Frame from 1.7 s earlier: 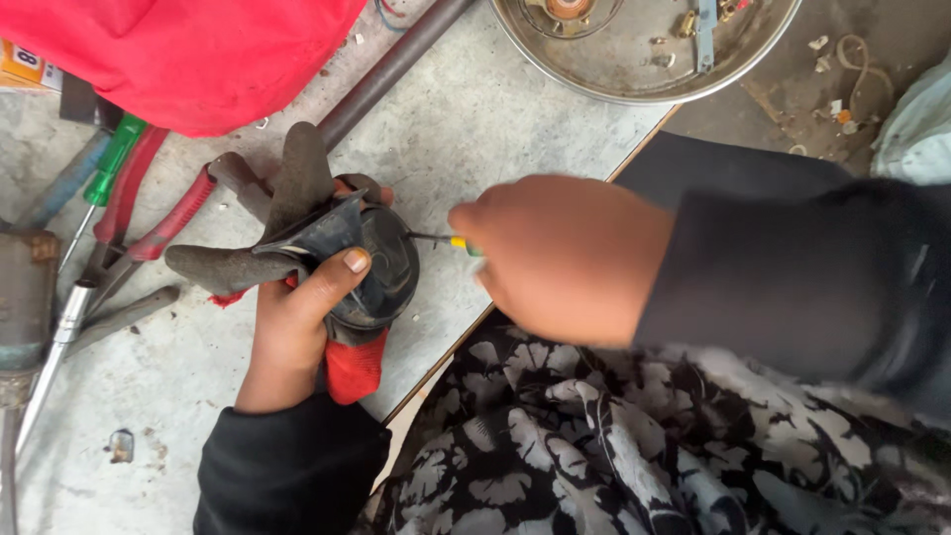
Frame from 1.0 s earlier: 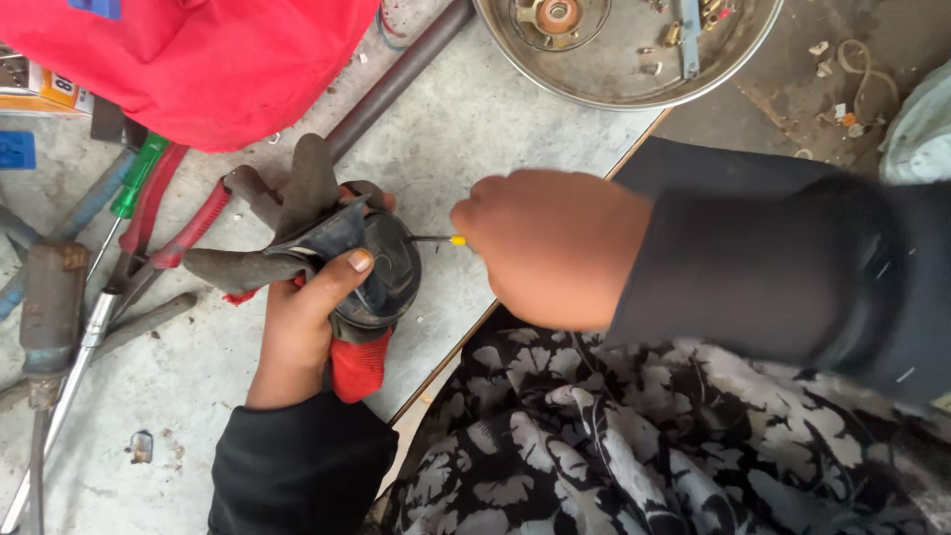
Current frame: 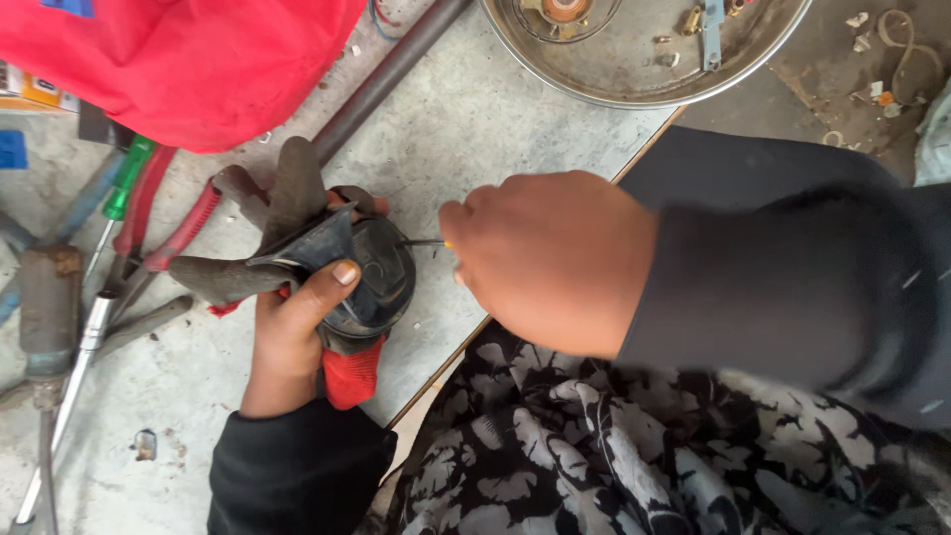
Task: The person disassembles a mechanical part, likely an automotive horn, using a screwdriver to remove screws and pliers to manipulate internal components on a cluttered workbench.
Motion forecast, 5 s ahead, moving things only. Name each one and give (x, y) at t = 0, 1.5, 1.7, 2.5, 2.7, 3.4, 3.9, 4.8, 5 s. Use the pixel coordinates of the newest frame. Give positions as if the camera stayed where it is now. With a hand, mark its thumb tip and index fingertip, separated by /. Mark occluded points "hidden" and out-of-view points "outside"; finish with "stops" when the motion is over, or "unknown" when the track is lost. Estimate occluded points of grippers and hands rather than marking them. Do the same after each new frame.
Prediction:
black round vehicle horn: (361, 273) (352, 272) (352, 267) (356, 275) (357, 271) (359, 282) (376, 244) (352, 248) (338, 251)
green screwdriver with yellow collar: (446, 242) (454, 245) (422, 248) (423, 248) (454, 246) (481, 331) (539, 236) (478, 288) (463, 292)
grey work glove with red cuff: (282, 247) (273, 247) (273, 242) (279, 248) (292, 245) (295, 274) (313, 246) (294, 242) (279, 249)
left hand: (348, 275)/(344, 205) (348, 265)/(338, 200) (347, 263)/(334, 196) (351, 263)/(335, 199) (359, 263)/(342, 201) (382, 293)/(364, 225) (409, 264)/(418, 258) (374, 260)/(360, 197) (365, 262)/(343, 206)
right hand: (485, 267)/(479, 232) (473, 264)/(489, 249) (514, 286)/(464, 227) (489, 269)/(465, 234) (508, 267)/(487, 238) (503, 352)/(497, 323) (554, 244)/(538, 243) (490, 303)/(480, 293) (483, 315)/(467, 279)

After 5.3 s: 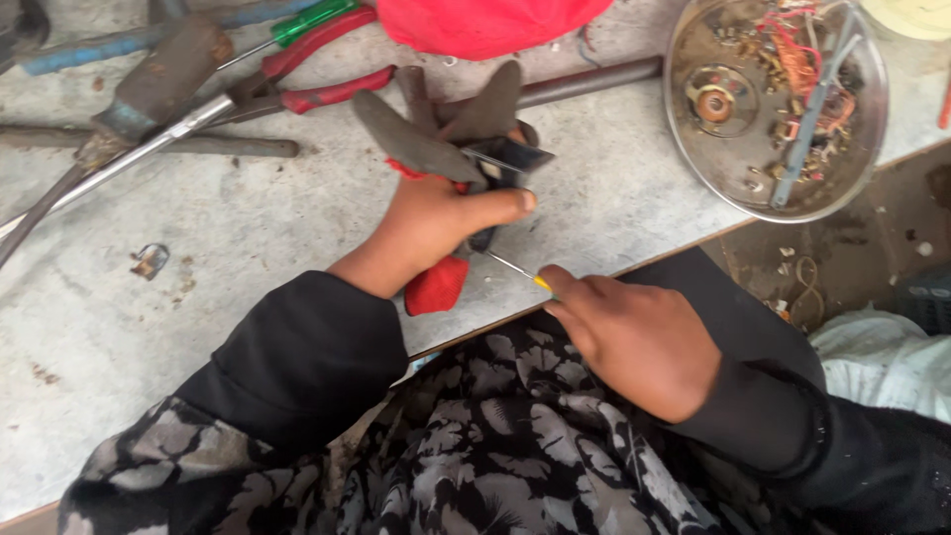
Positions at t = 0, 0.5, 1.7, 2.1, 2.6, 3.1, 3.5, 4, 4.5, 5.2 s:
black round vehicle horn: (498, 184) (501, 196) (510, 204) (509, 194) (509, 208) (510, 207) (498, 188) hidden hidden (454, 228)
green screwdriver with yellow collar: (541, 282) (560, 283) (570, 289) (554, 277) (568, 294) (566, 289) hidden hidden hidden (513, 310)
grey work glove with red cuff: (449, 153) (452, 155) (461, 164) (452, 156) (461, 172) (456, 167) (471, 132) hidden hidden (410, 191)
left hand: (527, 205)/(520, 149) (524, 202)/(516, 152) (532, 202)/(525, 161) (528, 185)/(520, 145) (533, 212)/(530, 165) (529, 204)/(524, 165) (559, 193)/(563, 170) unknown
right hand: (559, 318)/(548, 272) (591, 301)/(556, 288) (593, 303)/(556, 303) (614, 324)/(578, 267) (588, 304)/(549, 297) (570, 313)/(554, 280) (577, 335)/(558, 277) unknown

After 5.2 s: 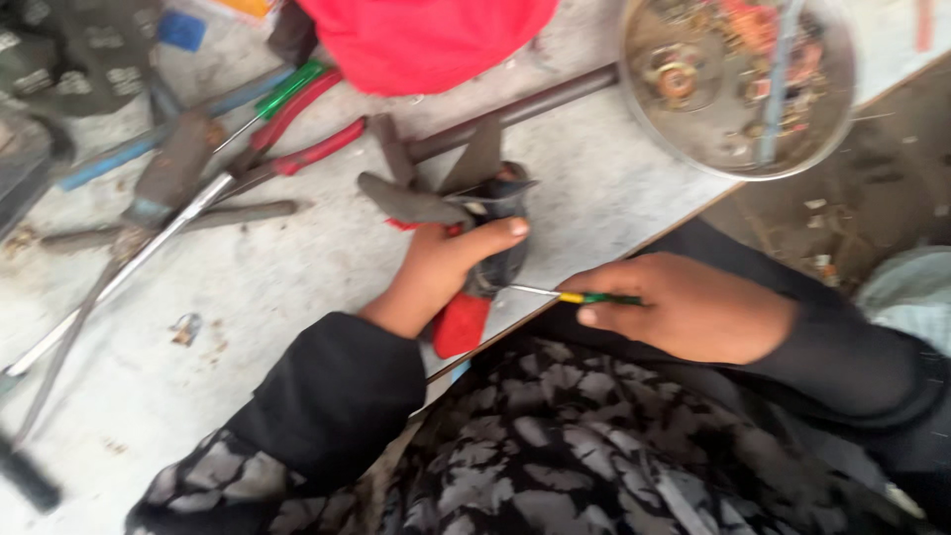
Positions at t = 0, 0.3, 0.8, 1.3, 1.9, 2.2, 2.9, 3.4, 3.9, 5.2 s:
black round vehicle horn: (496, 230) (491, 225) (528, 259) (536, 258) (542, 261) (543, 261) (531, 255) stops
green screwdriver with yellow collar: (571, 297) (548, 295) (669, 288) (644, 302) (636, 306) (632, 306) (617, 282) (595, 276) (620, 289) (628, 285)
grey work glove with red cuff: (449, 205) (436, 196) (468, 202) (481, 198) (480, 209) (480, 213) (468, 208) (468, 200) (474, 214) (466, 213)
left hand: (512, 225)/(507, 191) (513, 221)/(507, 178) (515, 231)/(549, 197) (524, 247)/(551, 203) (544, 265)/(555, 213) (552, 274)/(560, 219) (539, 262)/(541, 207) (538, 253)/(543, 204) (547, 262)/(552, 216) (538, 260)/(540, 201)
right hand: (575, 318)/(553, 291) (604, 344)/(569, 296) (671, 326)/(652, 275) (656, 332)/(632, 289) (651, 335)/(624, 294) (646, 331)/(621, 297) (627, 300)/(608, 286) (658, 325)/(617, 266) (635, 308)/(603, 289) (634, 313)/(628, 265)

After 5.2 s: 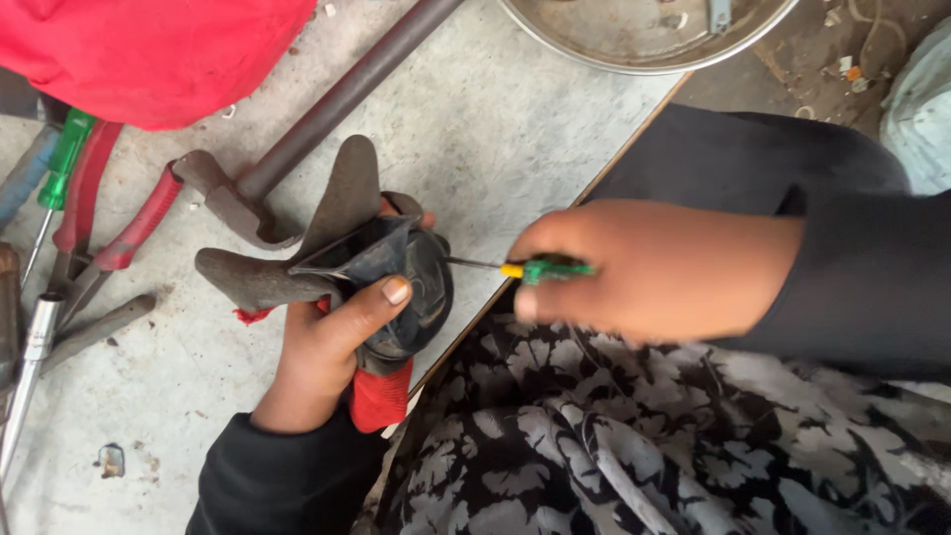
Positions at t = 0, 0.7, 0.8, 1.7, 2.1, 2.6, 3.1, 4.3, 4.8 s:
black round vehicle horn: (395, 285) (384, 285) (382, 286) (322, 258) (335, 241) (421, 218) (494, 205) (495, 154) (504, 154)
green screwdriver with yellow collar: (511, 270) (501, 256) (498, 260) (609, 180) (568, 221) (559, 218) (539, 166) (599, 180) (614, 185)
grey work glove with red cuff: (297, 270) (295, 269) (292, 270) (338, 345) (351, 332) (339, 286) (397, 332) (308, 408) (308, 408)
red-handled pliers: (95, 235) (95, 235) (95, 235) (95, 235) (95, 235) (95, 235) (95, 235) (161, 245) (149, 211)
left hand: (398, 288)/(388, 211) (387, 284)/(379, 213) (386, 284)/(379, 214) (236, 227)/(345, 194) (261, 209)/(380, 189) (409, 274)/(385, 180) (452, 338)/(366, 222) (219, 268)/(109, 256) (153, 250)/(100, 211)
right hand: (524, 303)/(507, 246) (519, 271)/(513, 259) (520, 268)/(516, 265) (600, 227)/(612, 173) (571, 260)/(568, 212) (552, 265)/(551, 233) (554, 223)/(536, 163) (594, 154)/(563, 126) (600, 173)/(573, 153)

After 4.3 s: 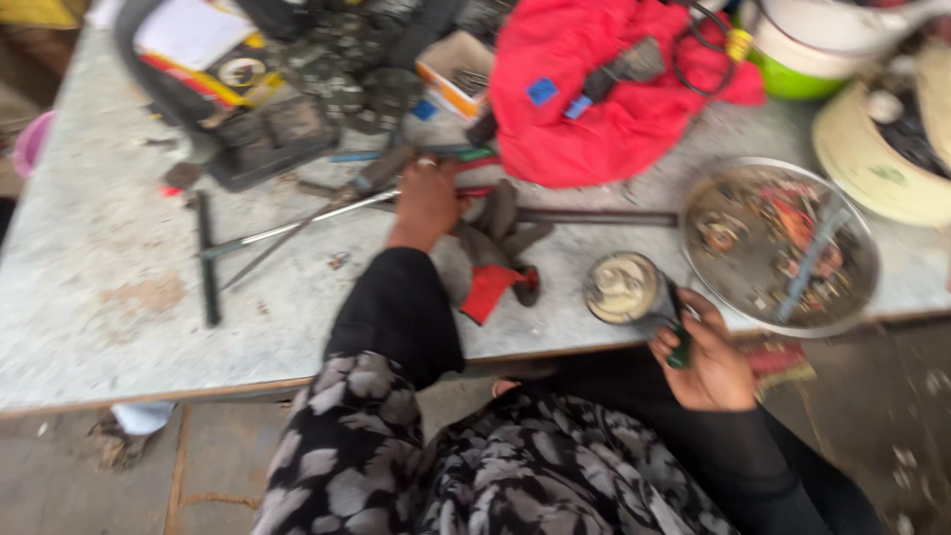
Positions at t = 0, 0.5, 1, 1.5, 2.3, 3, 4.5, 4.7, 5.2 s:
black round vehicle horn: (630, 291) (635, 296) (621, 306) (621, 306) (621, 306) (635, 291) (651, 300) (647, 299) (641, 297)
green screwdriver with yellow collar: (679, 339) (685, 348) (691, 333) (727, 325) (748, 304) (686, 297) (685, 294) (680, 294) (676, 291)
red-handled pliers: (464, 175) (486, 160) (445, 95) (612, 288) (602, 279) (558, 177) (542, 185) stops
left hand: (472, 203)/(453, 158) (475, 169)/(485, 142) (445, 95)/(442, 76) (606, 285)/(612, 275) (591, 276)/(626, 224) (551, 188)/(570, 111) (544, 190)/(561, 126) (545, 190)/(552, 118) (540, 184)/(552, 149)
right hand: (689, 320)/(683, 296) (684, 331)/(677, 316) (664, 340)/(677, 314) (674, 365)/(700, 325) (706, 333)/(707, 306) (636, 325)/(670, 300) (666, 310)/(673, 317) (659, 309)/(669, 315) (653, 305)/(665, 308)

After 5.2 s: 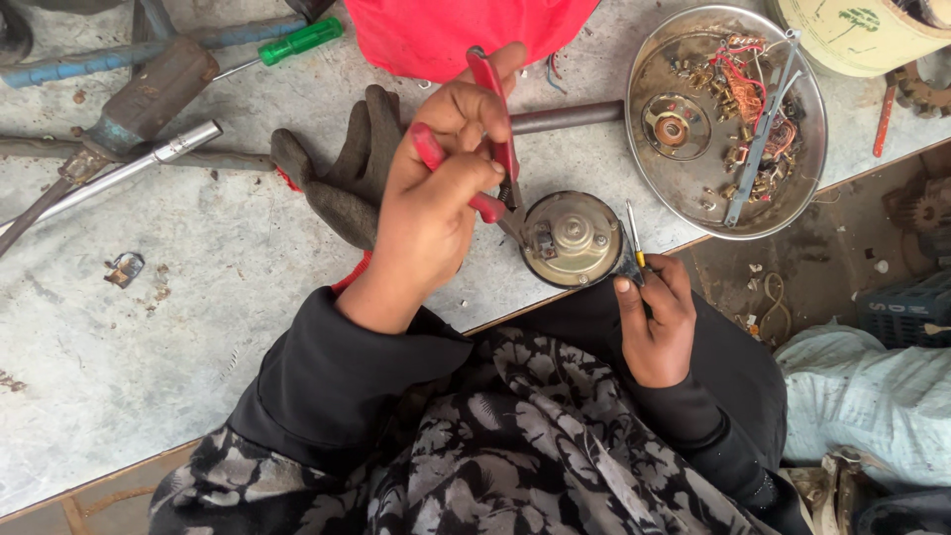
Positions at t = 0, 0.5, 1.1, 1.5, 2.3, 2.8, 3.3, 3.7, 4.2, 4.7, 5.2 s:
black round vehicle horn: (575, 241) (571, 233) (568, 229) (564, 229) stops
red-handled pliers: (493, 178) (485, 176) (482, 177) (477, 170) (485, 191) (480, 185) (492, 188) (494, 188) (494, 189) (497, 191) (499, 197)
left hand: (487, 171)/(502, 106) (490, 182)/(485, 48) (480, 145)/(485, 50) (461, 148)/(476, 37) (470, 114)/(483, 54) (457, 110)/(464, 60) (476, 125)/(475, 64) (472, 126)/(461, 52) (469, 132)/(452, 55) (482, 135)/(458, 58) (487, 201)/(475, 62)

